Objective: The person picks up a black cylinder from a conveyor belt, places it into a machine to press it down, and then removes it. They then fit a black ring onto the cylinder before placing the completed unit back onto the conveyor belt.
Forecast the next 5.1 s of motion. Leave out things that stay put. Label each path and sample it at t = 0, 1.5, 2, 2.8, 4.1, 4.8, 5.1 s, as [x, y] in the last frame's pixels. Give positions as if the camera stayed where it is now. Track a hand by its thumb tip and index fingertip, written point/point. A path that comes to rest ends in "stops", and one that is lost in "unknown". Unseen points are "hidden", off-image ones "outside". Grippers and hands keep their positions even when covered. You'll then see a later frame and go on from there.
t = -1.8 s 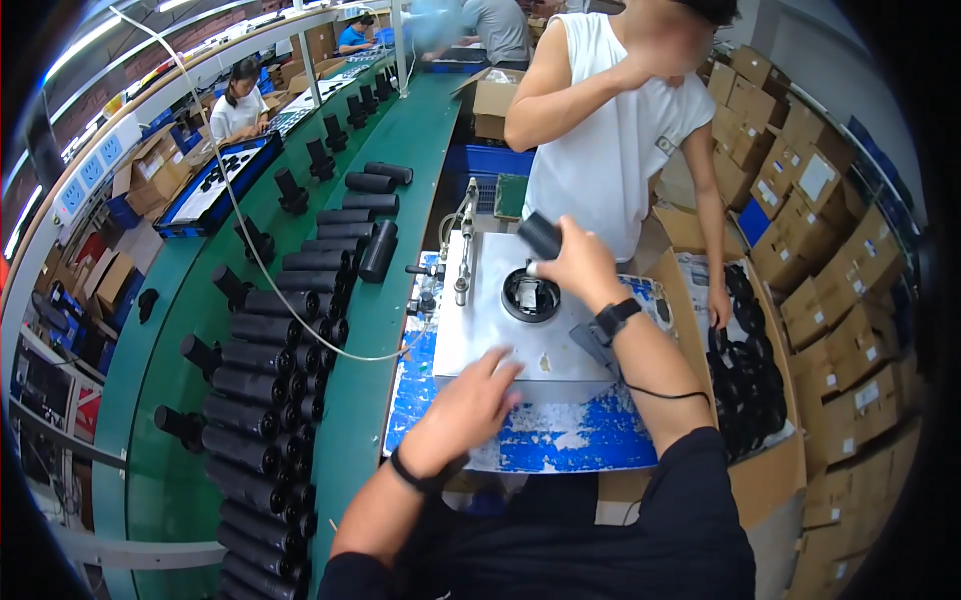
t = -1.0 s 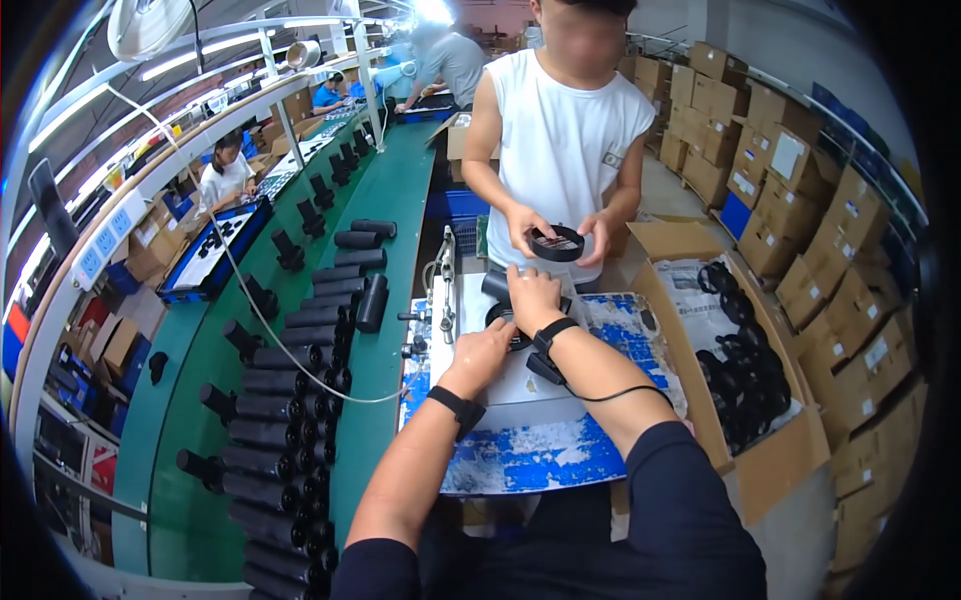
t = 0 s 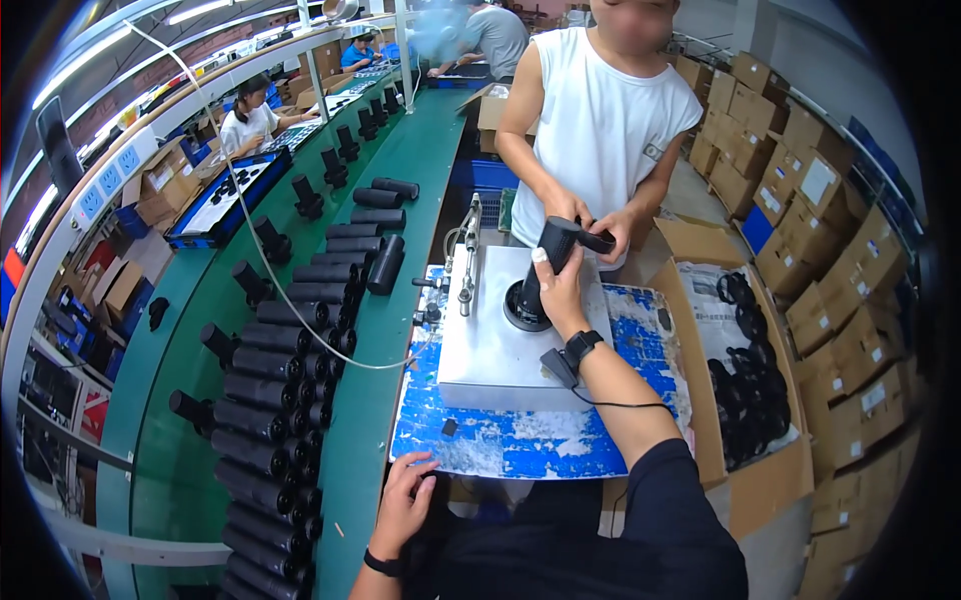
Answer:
black cylinder: [548, 264] [537, 285] [542, 285] [200, 367] hidden hidden hidden
black plastic ring: [527, 307] [527, 307] [527, 307] [171, 429] hidden hidden hidden
black cylinder: hidden hidden hidden hidden [363, 547] [523, 485] [515, 484]
left hand: [433, 482]/[436, 467] [417, 291]/[415, 280] [425, 282]/[424, 275] [211, 589]/[203, 581] outside/[295, 549] [492, 522]/[482, 483] [491, 522]/[480, 485]
right hand: [534, 254]/[567, 237] [527, 309]/[539, 271] [526, 296]/[554, 270] [207, 385]/[184, 295] [378, 560]/[368, 510] [523, 492]/[519, 481] [516, 491]/[516, 479]

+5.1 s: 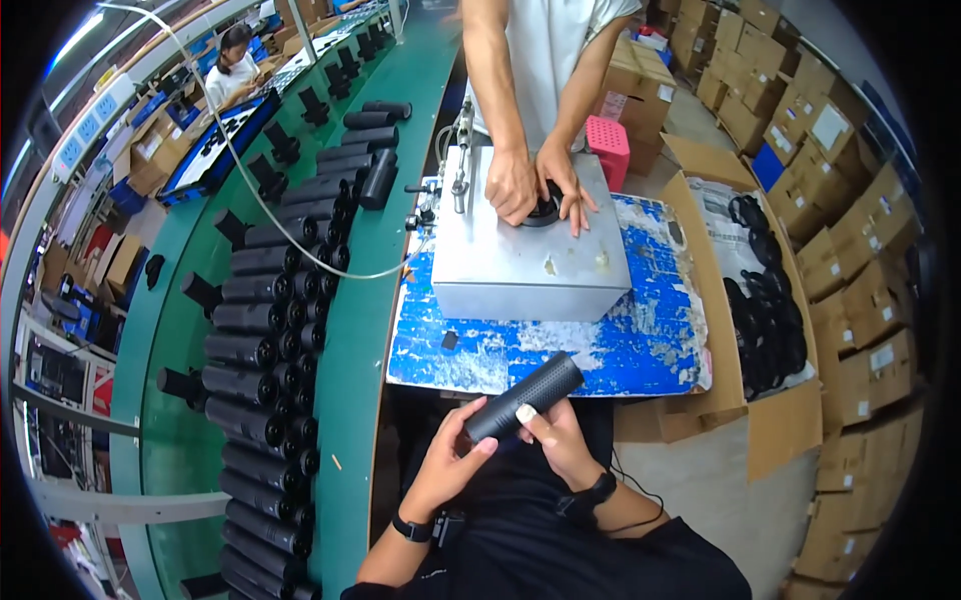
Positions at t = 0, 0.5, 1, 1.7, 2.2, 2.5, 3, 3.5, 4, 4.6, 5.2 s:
black cylinder: [522, 399] [543, 332] [556, 172] [532, 171] [538, 171] [535, 174] [537, 174] [539, 178] [576, 89] [347, 443] [149, 433]
black plastic ring: [536, 202] [536, 202] [536, 202] [536, 202] [536, 202] [536, 202] [536, 202] [536, 202] [530, 113] [336, 395] [161, 408]
left hand: [496, 443]/[483, 401] [486, 418]/[473, 379] [451, 423]/[450, 396] [459, 416]/[458, 392] [460, 420]/[462, 396] [463, 412]/[465, 390] [415, 209]/[416, 197] [419, 185]/[416, 180] [377, 285]/[362, 244] [389, 497]/[367, 490] [163, 449]/[118, 430]
right hand: [524, 407]/[523, 393] [538, 340]/[542, 319] [537, 180]/[561, 163] [514, 189]/[541, 159] [519, 179]/[549, 147] [515, 182]/[554, 151] [522, 181]/[555, 140] [520, 192]/[544, 159] [563, 95]/[586, 89] [362, 473]/[341, 464] [522, 386]/[523, 376]

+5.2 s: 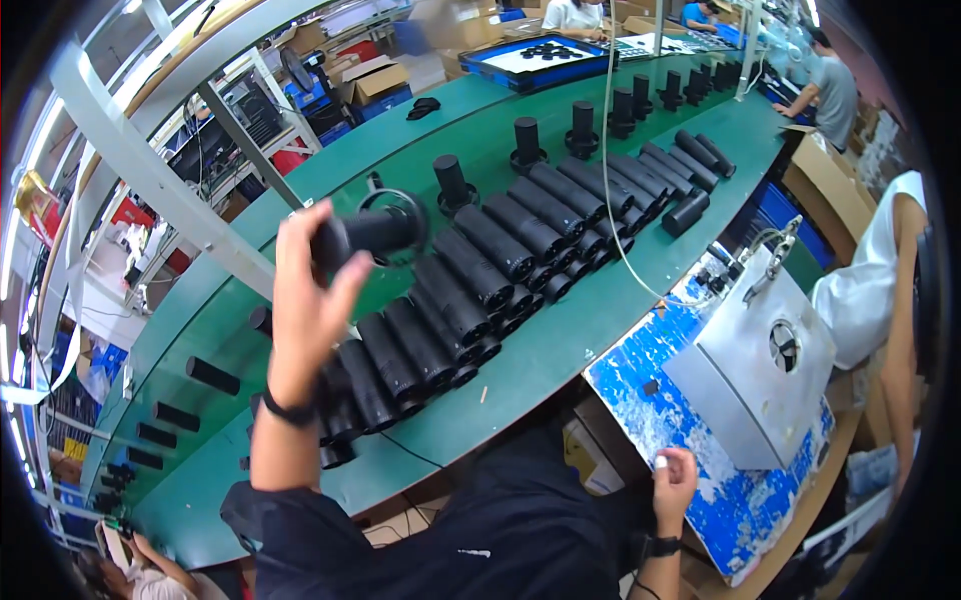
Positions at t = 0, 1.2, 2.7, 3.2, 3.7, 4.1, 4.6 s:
black plastic ring: hidden hidden [786, 579] [772, 481] [671, 480] [749, 429] [780, 348]
left hand: [361, 259]/[328, 205] [267, 316]/[262, 306] [646, 378]/[644, 317] [639, 380]/[627, 316] [649, 493]/[670, 463] [745, 445]/[754, 409] [777, 346]/[782, 319]
right hand: [654, 464]/[662, 458] [652, 467]/[654, 463] [792, 580]/[802, 574] [782, 492]/[792, 479] [685, 488]/[701, 461] [760, 438]/[771, 411] [786, 355]/[802, 349]

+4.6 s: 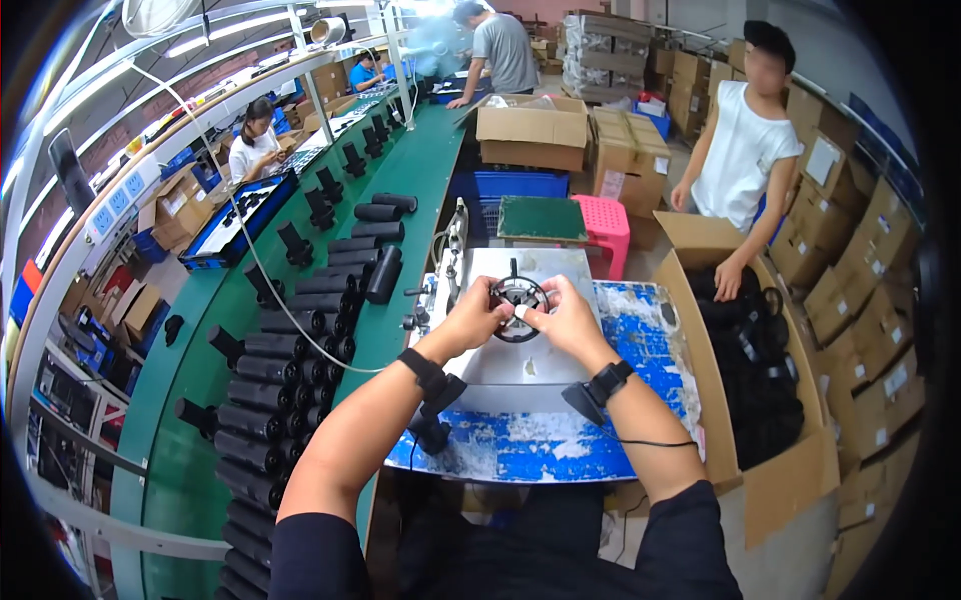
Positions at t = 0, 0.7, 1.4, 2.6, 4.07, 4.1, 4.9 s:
black cylinder: [428, 432] [428, 432] [428, 432] [428, 432] [420, 419] [422, 416] [537, 272]
left hand: [512, 310]/[501, 287] [513, 293]/[495, 275] [494, 297]/[485, 287] [497, 320]/[509, 302] [425, 509]/[428, 504] [434, 518]/[437, 512] [445, 500]/[450, 494]
right hand: [522, 311]/[538, 289] [527, 297]/[547, 276] [528, 305]/[539, 277] [520, 297]/[525, 281] [427, 430]/[437, 390] [432, 423]/[436, 386] [533, 268]/[560, 242]

